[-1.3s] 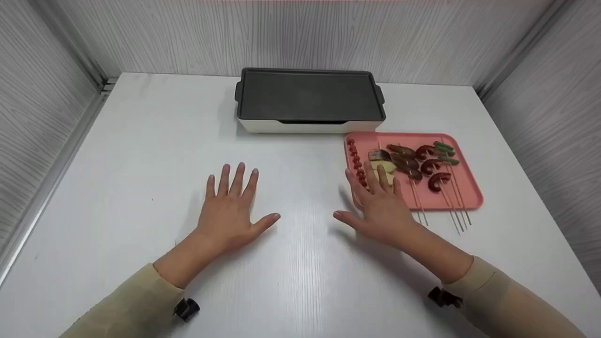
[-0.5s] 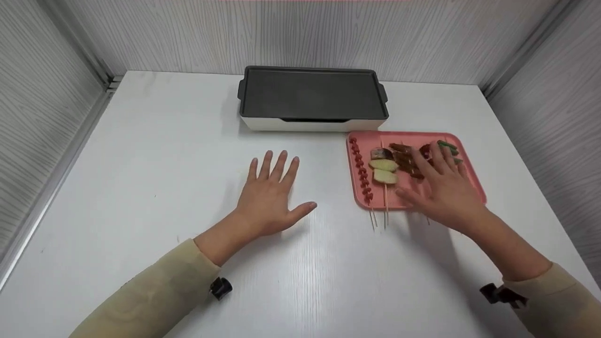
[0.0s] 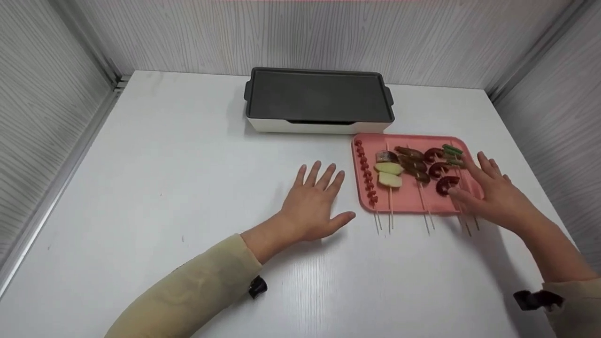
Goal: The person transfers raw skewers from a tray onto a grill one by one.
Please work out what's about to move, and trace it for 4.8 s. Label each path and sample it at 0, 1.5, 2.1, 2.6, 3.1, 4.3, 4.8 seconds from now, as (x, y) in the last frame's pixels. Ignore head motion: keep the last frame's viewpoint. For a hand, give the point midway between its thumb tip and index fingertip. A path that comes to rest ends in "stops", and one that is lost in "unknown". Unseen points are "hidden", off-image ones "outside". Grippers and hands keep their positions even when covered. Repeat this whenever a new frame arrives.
pink plastic tray: (420, 174) (414, 174) (391, 174) (375, 174) (352, 173) (329, 172) (330, 172)
green bean skewer: (454, 159) (451, 161) (430, 161) (414, 162) (394, 159) (372, 157) (372, 157)
dark red octopus tentacle skewer: (442, 172) (437, 171) (415, 172) (400, 172) (378, 171) (356, 169) (356, 169)
brown shrimp skewer: (414, 165) (410, 166) (388, 166) (371, 166) (349, 165) (328, 163) (328, 163)
skewer of small red sausages: (366, 173) (361, 172) (338, 172) (319, 171) (297, 171) (275, 170) (275, 171)
left hand: (343, 188) (359, 204) (333, 202) (313, 201) (288, 201) (267, 190) (268, 185)
right hand: (454, 169) (464, 188) (444, 192) (427, 195) unknown

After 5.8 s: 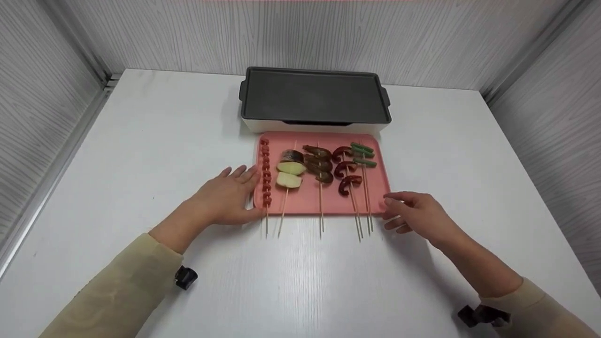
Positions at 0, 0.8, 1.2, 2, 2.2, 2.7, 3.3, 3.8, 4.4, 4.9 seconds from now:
green bean skewer: (363, 159) (363, 159) (365, 159) (380, 136) (382, 121) (380, 81) (368, 88) stops
right hand: (380, 194) (365, 206) (370, 207) (389, 194) (390, 180) (382, 135) (369, 125) (367, 127) (376, 145) (372, 188)

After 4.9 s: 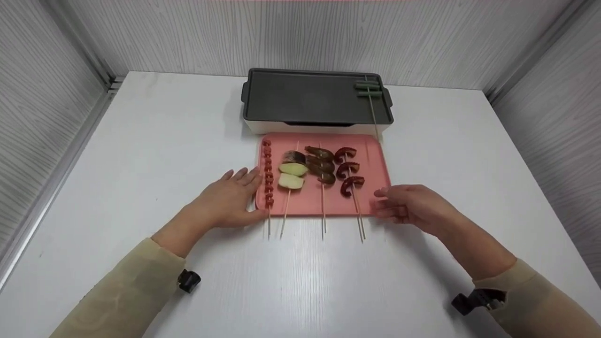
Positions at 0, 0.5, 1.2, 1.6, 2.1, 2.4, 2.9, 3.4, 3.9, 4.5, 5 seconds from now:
dark red octopus tentacle skewer: (348, 172) (348, 172) (348, 172) (349, 171) (350, 169) (350, 169) (352, 160) (359, 119) (351, 74) (343, 80) (342, 87)
right hand: (374, 189) (364, 217) (355, 222) (356, 224) (356, 220) (358, 218) (363, 216) (368, 183) (353, 132) (340, 121) (340, 123)

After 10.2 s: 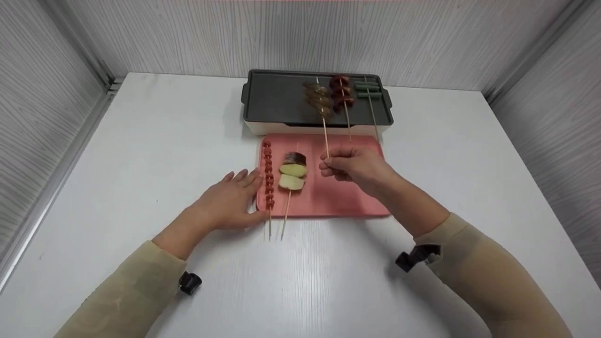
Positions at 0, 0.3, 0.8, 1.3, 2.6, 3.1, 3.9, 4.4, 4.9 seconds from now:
right hand: (319, 157) (317, 140) (313, 133) (316, 135) (370, 187) (371, 190) unknown

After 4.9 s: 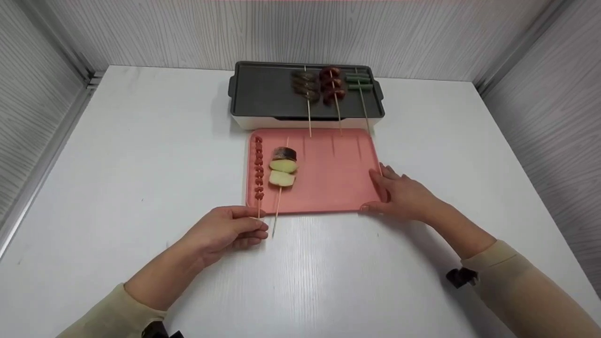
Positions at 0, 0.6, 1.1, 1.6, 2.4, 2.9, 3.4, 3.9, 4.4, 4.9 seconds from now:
skewer of small red sausages: (259, 168) (267, 156) (255, 105) (249, 76) (245, 79) (244, 83) stops
left hand: (258, 215) (259, 211) (251, 168) (247, 129) (244, 117) (242, 119) (240, 119) (236, 136) (242, 179) (260, 211)

